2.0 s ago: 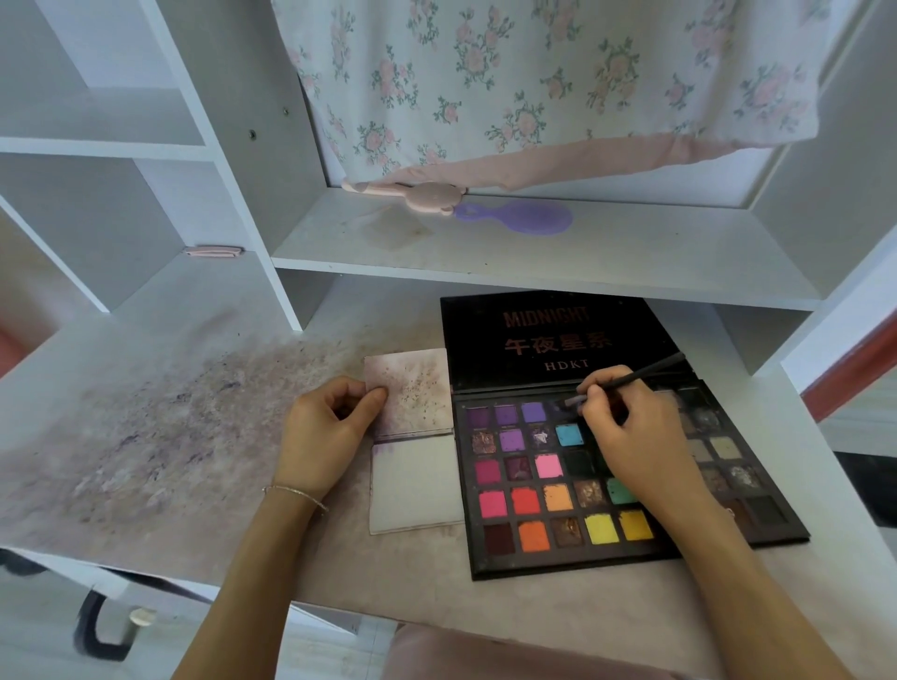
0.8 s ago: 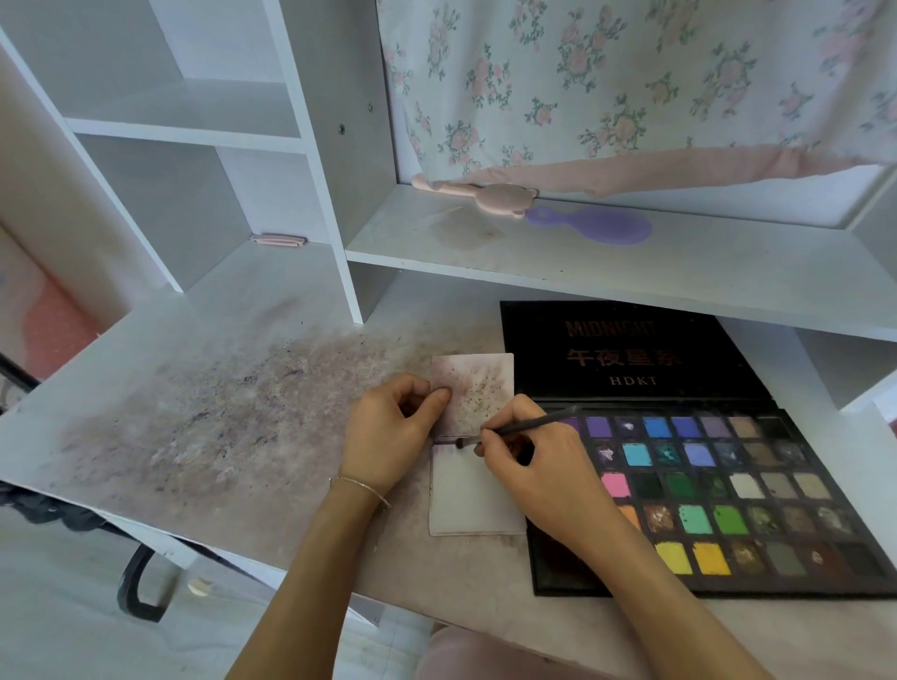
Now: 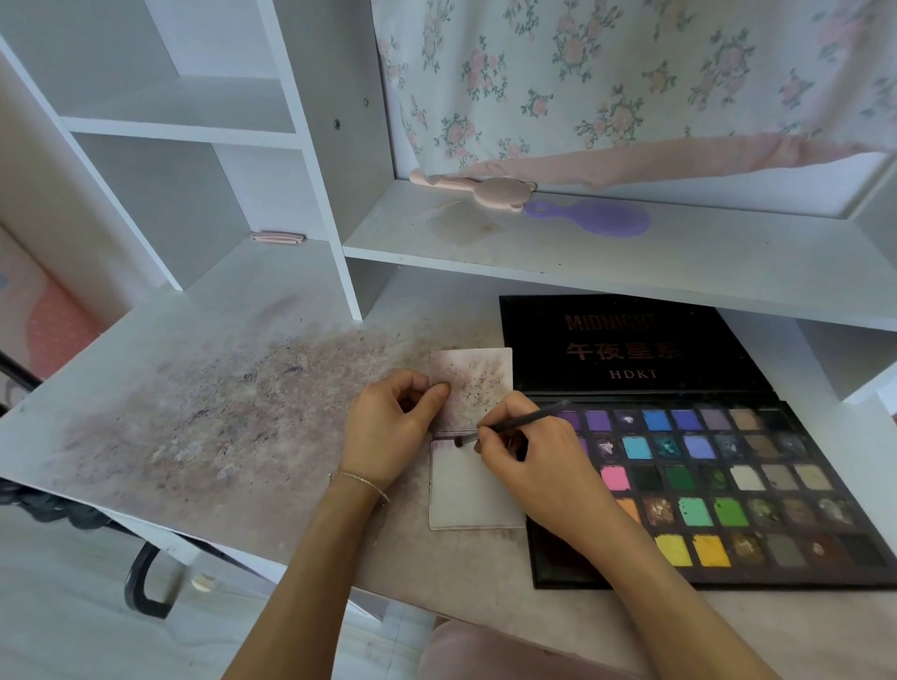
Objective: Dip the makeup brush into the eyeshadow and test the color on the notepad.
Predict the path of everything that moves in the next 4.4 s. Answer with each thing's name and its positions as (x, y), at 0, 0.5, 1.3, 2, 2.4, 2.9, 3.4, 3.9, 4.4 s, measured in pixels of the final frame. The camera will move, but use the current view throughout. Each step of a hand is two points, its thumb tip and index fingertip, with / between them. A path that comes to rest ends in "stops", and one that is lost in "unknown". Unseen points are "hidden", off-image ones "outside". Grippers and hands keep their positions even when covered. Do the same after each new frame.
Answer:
black-handled makeup brush: (513, 423) (511, 423) (597, 397) (766, 426) (742, 426) (741, 424) (669, 423) (530, 416) (528, 417)
right hand: (474, 429)/(479, 435) (475, 427)/(479, 436) (546, 394)/(532, 394) (706, 414)/(702, 408) (688, 417)/(685, 414) (689, 416)/(689, 414) (614, 413)/(606, 420) (493, 419)/(491, 421) (493, 421)/(492, 425)

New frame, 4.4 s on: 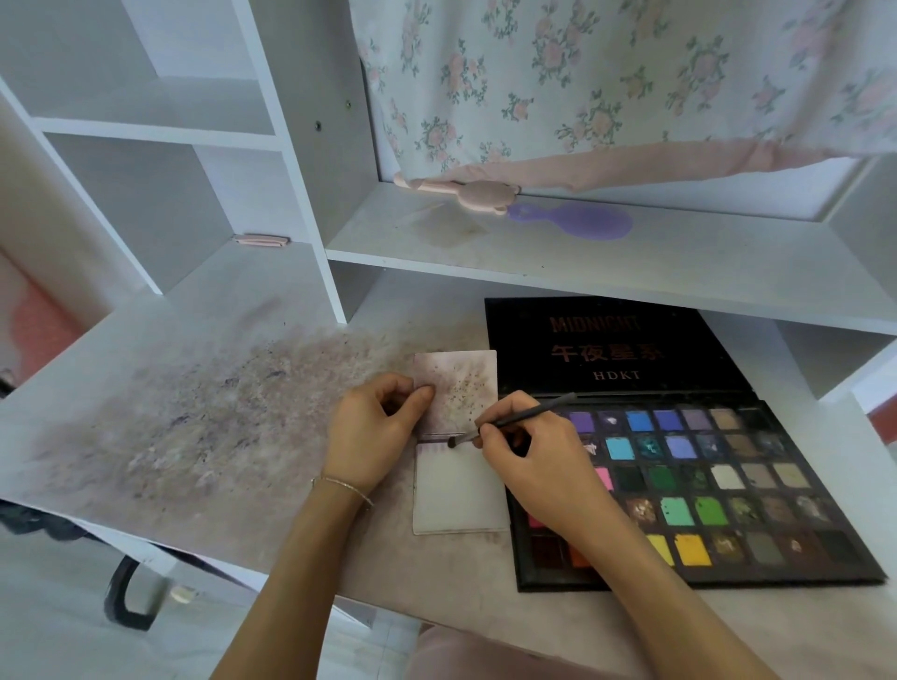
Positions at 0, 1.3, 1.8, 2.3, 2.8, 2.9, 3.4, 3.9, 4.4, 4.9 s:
black-handled makeup brush: (512, 419) (513, 420) (534, 406) (719, 408) (744, 400) (742, 400) (746, 399) (736, 402) (552, 413) (522, 414)
right hand: (477, 424)/(475, 428) (478, 426)/(477, 429) (496, 405)/(488, 404) (667, 396)/(653, 395) (701, 401)/(690, 403) (699, 403)/(690, 403) (701, 402)/(691, 410) (683, 402)/(676, 408) (517, 416)/(514, 420) (490, 417)/(484, 421)

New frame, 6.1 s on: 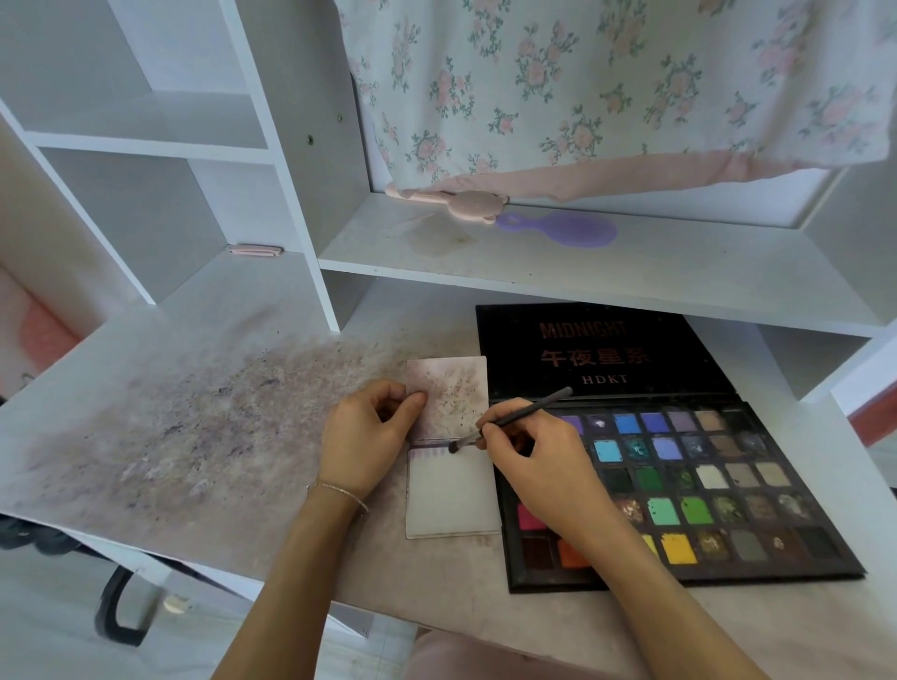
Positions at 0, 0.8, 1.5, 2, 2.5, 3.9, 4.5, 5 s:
black-handled makeup brush: (512, 418) (571, 407) (778, 434) (764, 433) (751, 436) (521, 435) stops
right hand: (478, 421)/(475, 426) (534, 407)/(518, 403) (731, 419)/(725, 412) (718, 424)/(715, 419) (698, 426)/(694, 422) (486, 436)/(486, 440) stops

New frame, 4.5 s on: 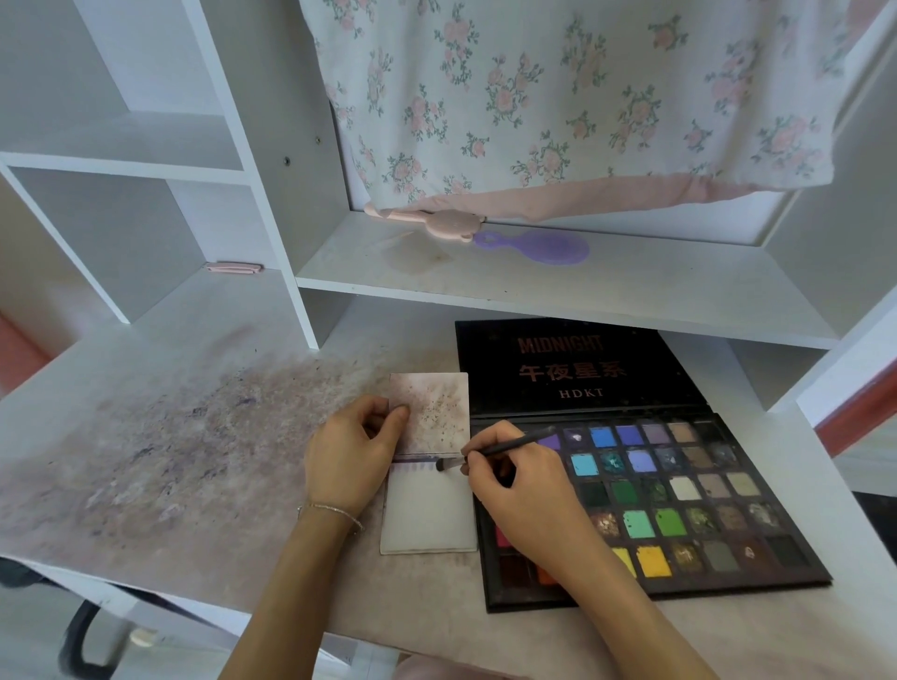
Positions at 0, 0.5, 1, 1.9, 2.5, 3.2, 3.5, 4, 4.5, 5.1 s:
black-handled makeup brush: (498, 447) (496, 446) (523, 436) (785, 442) (763, 442) (738, 441) (615, 448) (506, 448) stops
right hand: (463, 451)/(461, 457) (464, 449)/(462, 454) (489, 433)/(477, 430) (741, 430)/(727, 423) (723, 431)/(711, 427) (687, 432)/(679, 429) (567, 445)/(559, 448) (473, 450)/(472, 454) stops

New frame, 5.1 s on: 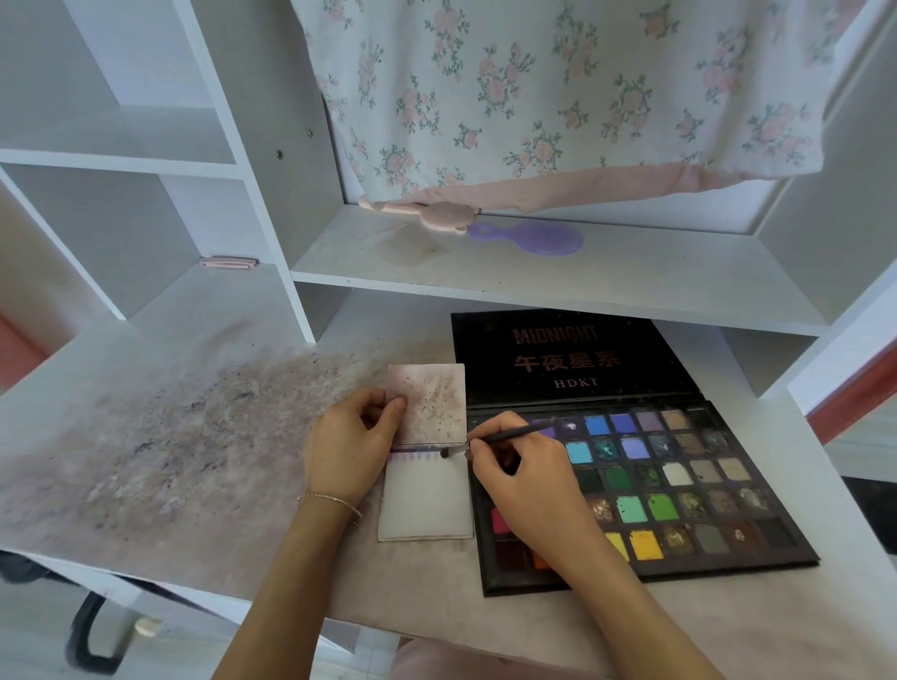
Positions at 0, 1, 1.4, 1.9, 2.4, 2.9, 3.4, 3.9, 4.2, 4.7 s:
black-handled makeup brush: (499, 437) (661, 429) (777, 438) (765, 438) (736, 435) (530, 428) (517, 432) (515, 435) (515, 435) (519, 427)
right hand: (467, 438)/(467, 444) (616, 419)/(612, 412) (740, 427)/(731, 415) (736, 427)/(724, 414) (690, 419)/(685, 413) (493, 428)/(490, 430) (485, 431)/(479, 437) (485, 434)/(478, 440) (485, 435)/(479, 442) (488, 428)/(477, 429)

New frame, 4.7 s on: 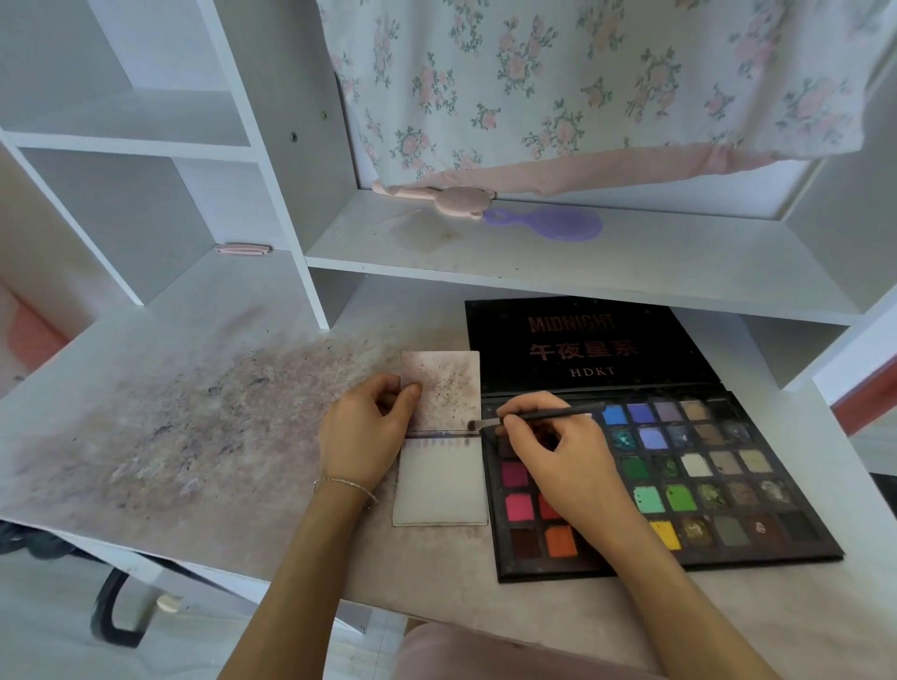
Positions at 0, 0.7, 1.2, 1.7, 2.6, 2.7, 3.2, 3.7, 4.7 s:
black-handled makeup brush: (535, 415) (635, 442) (594, 434) (594, 437) (504, 457) (492, 459) (481, 468) stops
left hand: (412, 381)/(412, 393) (420, 404)/(421, 414) (419, 411)/(429, 415) (420, 411)/(429, 417) (409, 419)/(415, 419) stops
right hand: (503, 415)/(493, 416) (597, 438)/(584, 443) (554, 440)/(548, 453) (553, 443)/(549, 459) (463, 461)/(453, 463) (453, 466)/(449, 469) (445, 478)/(443, 478) stops

